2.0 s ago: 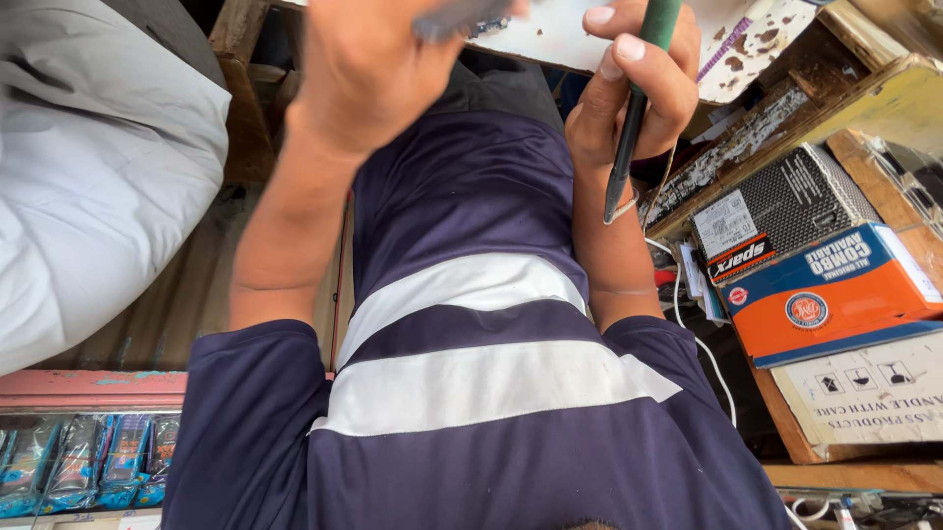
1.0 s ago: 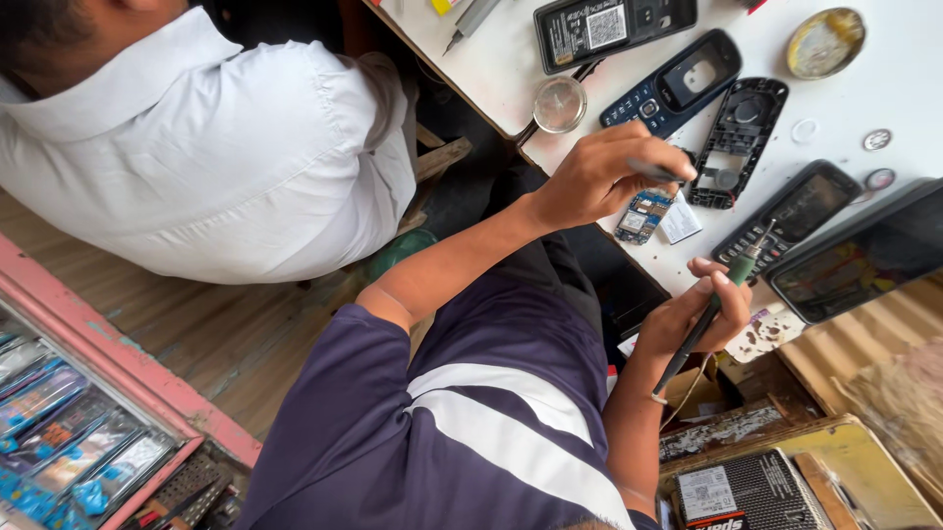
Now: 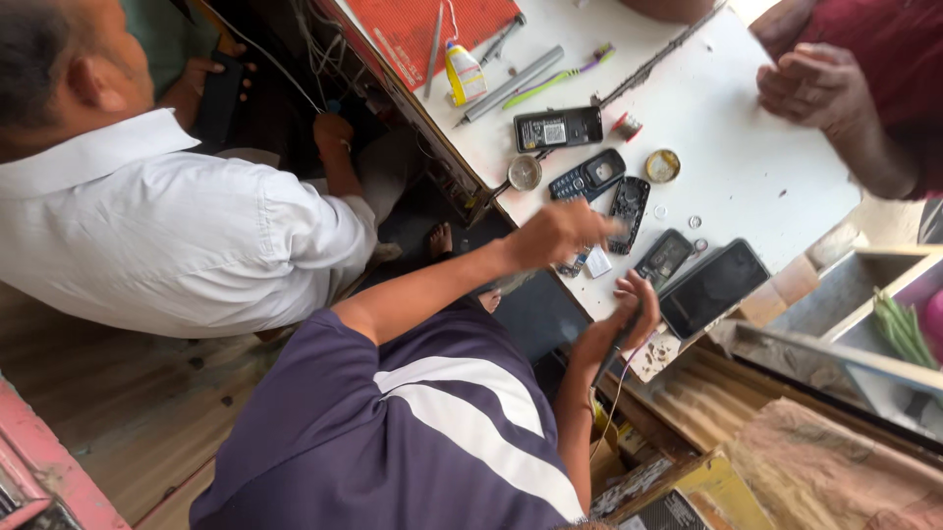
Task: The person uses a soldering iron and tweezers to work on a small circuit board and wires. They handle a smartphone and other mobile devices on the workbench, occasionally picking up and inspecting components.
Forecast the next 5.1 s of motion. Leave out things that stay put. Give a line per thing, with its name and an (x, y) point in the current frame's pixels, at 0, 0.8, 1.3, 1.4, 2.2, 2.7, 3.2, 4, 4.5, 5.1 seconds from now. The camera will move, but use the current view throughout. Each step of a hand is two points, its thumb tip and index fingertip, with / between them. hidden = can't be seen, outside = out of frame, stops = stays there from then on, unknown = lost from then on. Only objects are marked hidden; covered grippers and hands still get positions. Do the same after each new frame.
green and black soldering iron: (626, 327) (702, 353) (687, 337) (693, 324) (682, 379) (682, 376) (684, 375) (675, 368) stops
black tweezers: (610, 225) (677, 325) (666, 307) (663, 303) (655, 351) (655, 349) (657, 347) (645, 345) stops
silver-backed smartphone: hidden hidden outside outside (603, 95) (599, 94) (581, 120) (568, 134) stops
left hand: (601, 239)/(624, 231) outside outside outside (567, 83)/(602, 70) (591, 122)/(599, 61) (580, 97)/(596, 94) (582, 117)/(590, 121) (582, 83)/(607, 110) (577, 87)/(603, 114)
right hand: (635, 291)/(644, 281) (689, 332)/(722, 342) (678, 311)/(711, 318) (674, 309)/(710, 315) (665, 356)/(699, 360) (665, 355)/(700, 361) (665, 353)/(700, 361) (656, 352)/(689, 358) stops

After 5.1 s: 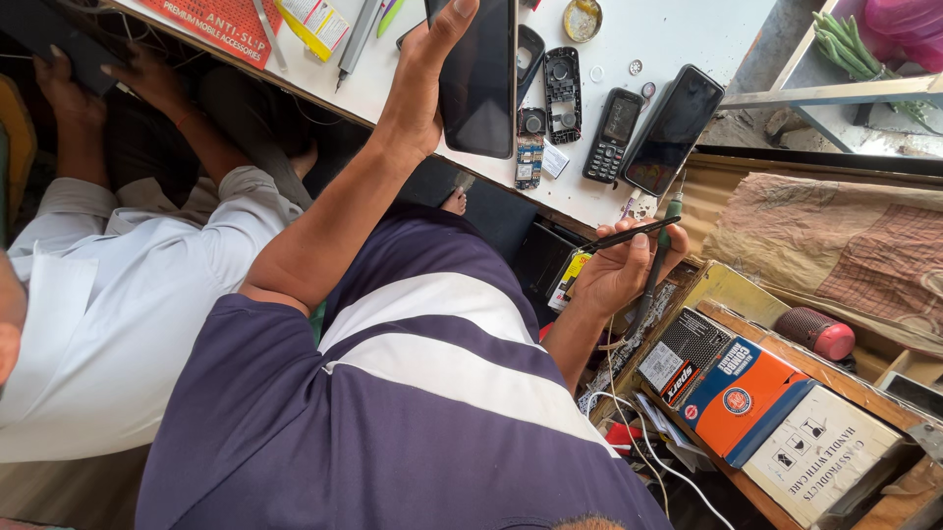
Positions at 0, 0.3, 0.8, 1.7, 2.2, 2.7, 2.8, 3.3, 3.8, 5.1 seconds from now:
silver-backed smartphone: (474, 68) (485, 72) (550, 69) (560, 108) (569, 102) (574, 114) (574, 113) (571, 109) (556, 92) (559, 98)
left hand: (463, 16)/(500, 15) (463, 26)/(505, 28) (532, 152)/(533, 17) (512, 65)/(565, 73) (522, 135)/(574, 44) (518, 152)/(565, 60) (521, 155)/(563, 57) (527, 134)/(560, 58) (502, 62)/(552, 72) (478, 82)/(553, 68)

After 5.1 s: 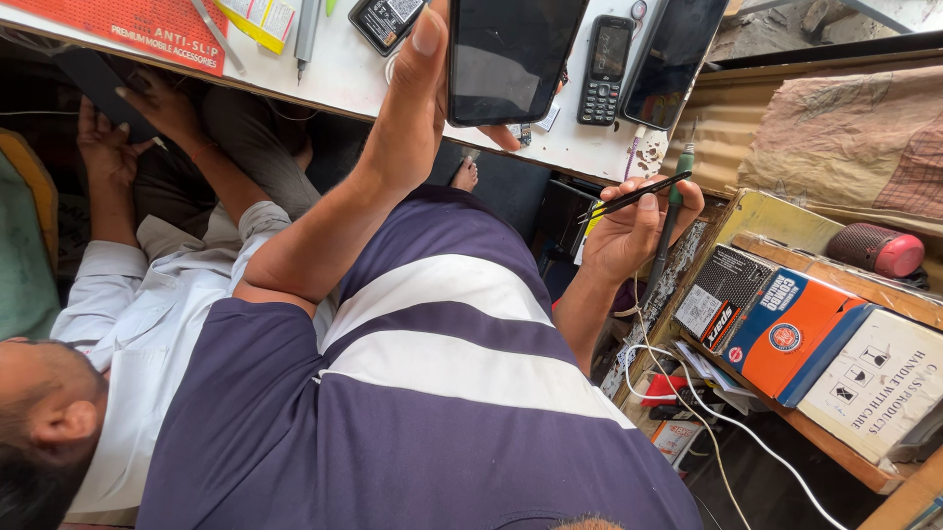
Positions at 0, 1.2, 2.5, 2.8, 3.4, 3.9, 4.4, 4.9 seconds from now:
silver-backed smartphone: (510, 40) (513, 61) (516, 64) (519, 62) (521, 56) (524, 52) (527, 44) (531, 41)
left hand: (408, 42)/(503, 5) (414, 40)/(517, 32) (419, 48)/(524, 34) (424, 47)/(525, 11) (425, 36)/(529, 11) (429, 37)/(538, 6) (428, 24)/(546, 1) (426, 14)/outside

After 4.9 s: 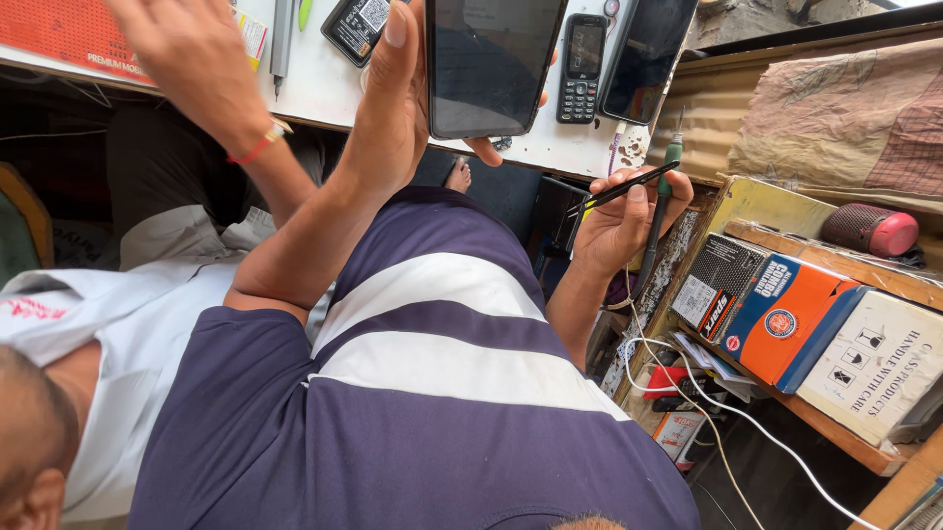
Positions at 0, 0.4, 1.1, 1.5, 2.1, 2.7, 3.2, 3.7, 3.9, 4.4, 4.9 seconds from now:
left hand: (383, 28)/outside (398, 30)/(501, 3) (294, 52)/(303, 46) (295, 36)/(298, 37) (287, 27)/(290, 28) (303, 33)/(305, 35) (307, 35)/(307, 38) (305, 33)/(304, 35) (302, 29)/(300, 32) (308, 33)/(306, 35) (271, 13)/(306, 17)

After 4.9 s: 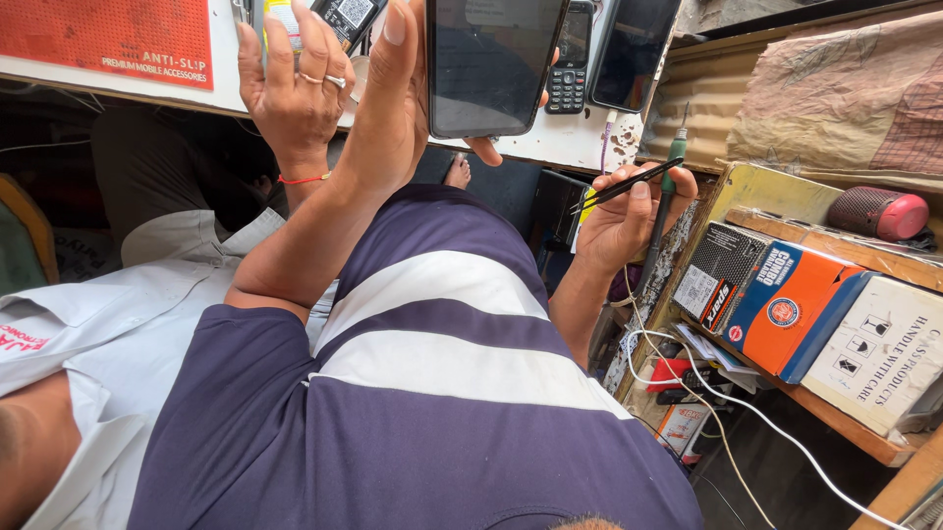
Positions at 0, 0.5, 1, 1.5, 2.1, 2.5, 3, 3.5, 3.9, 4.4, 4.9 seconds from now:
silver-backed smartphone: (492, 47) (496, 46) (493, 38) (489, 34) (486, 35) (471, 30) outside (416, 39) (335, 6) outside outside
left hand: (247, 16)/(281, 18) (392, 24)/outside (386, 17)/outside (384, 13)/outside (379, 13)/outside (376, 22)/outside (381, 18)/outside (361, 8)/(436, 115) (360, 22)/(390, 92) outside/(420, 14) outside/(391, 36)

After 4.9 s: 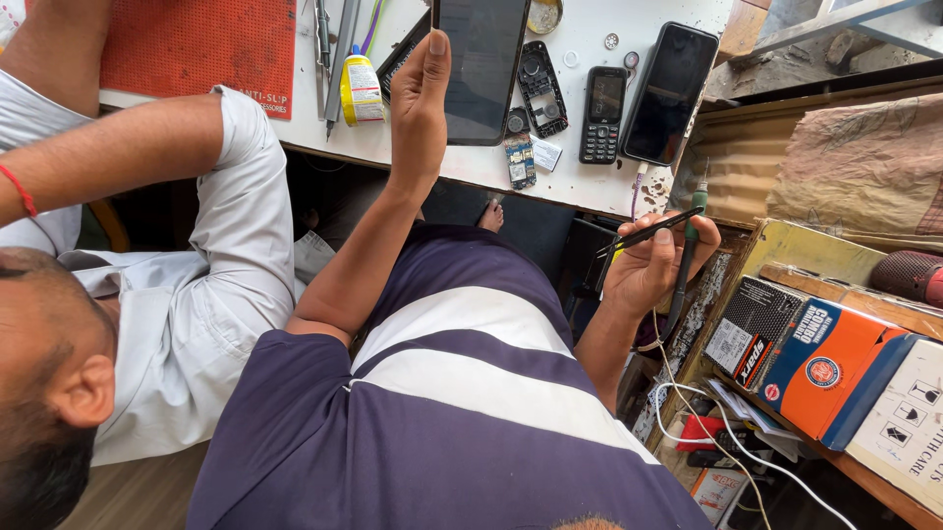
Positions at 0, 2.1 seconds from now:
green and black soldering iron: (691, 236) (660, 239)
black tweezers: (651, 230) (617, 232)
left hand: (438, 44)/(446, 91) (532, 202)/(534, 182)
right hand: (663, 231)/(699, 220) (623, 232)/(662, 222)

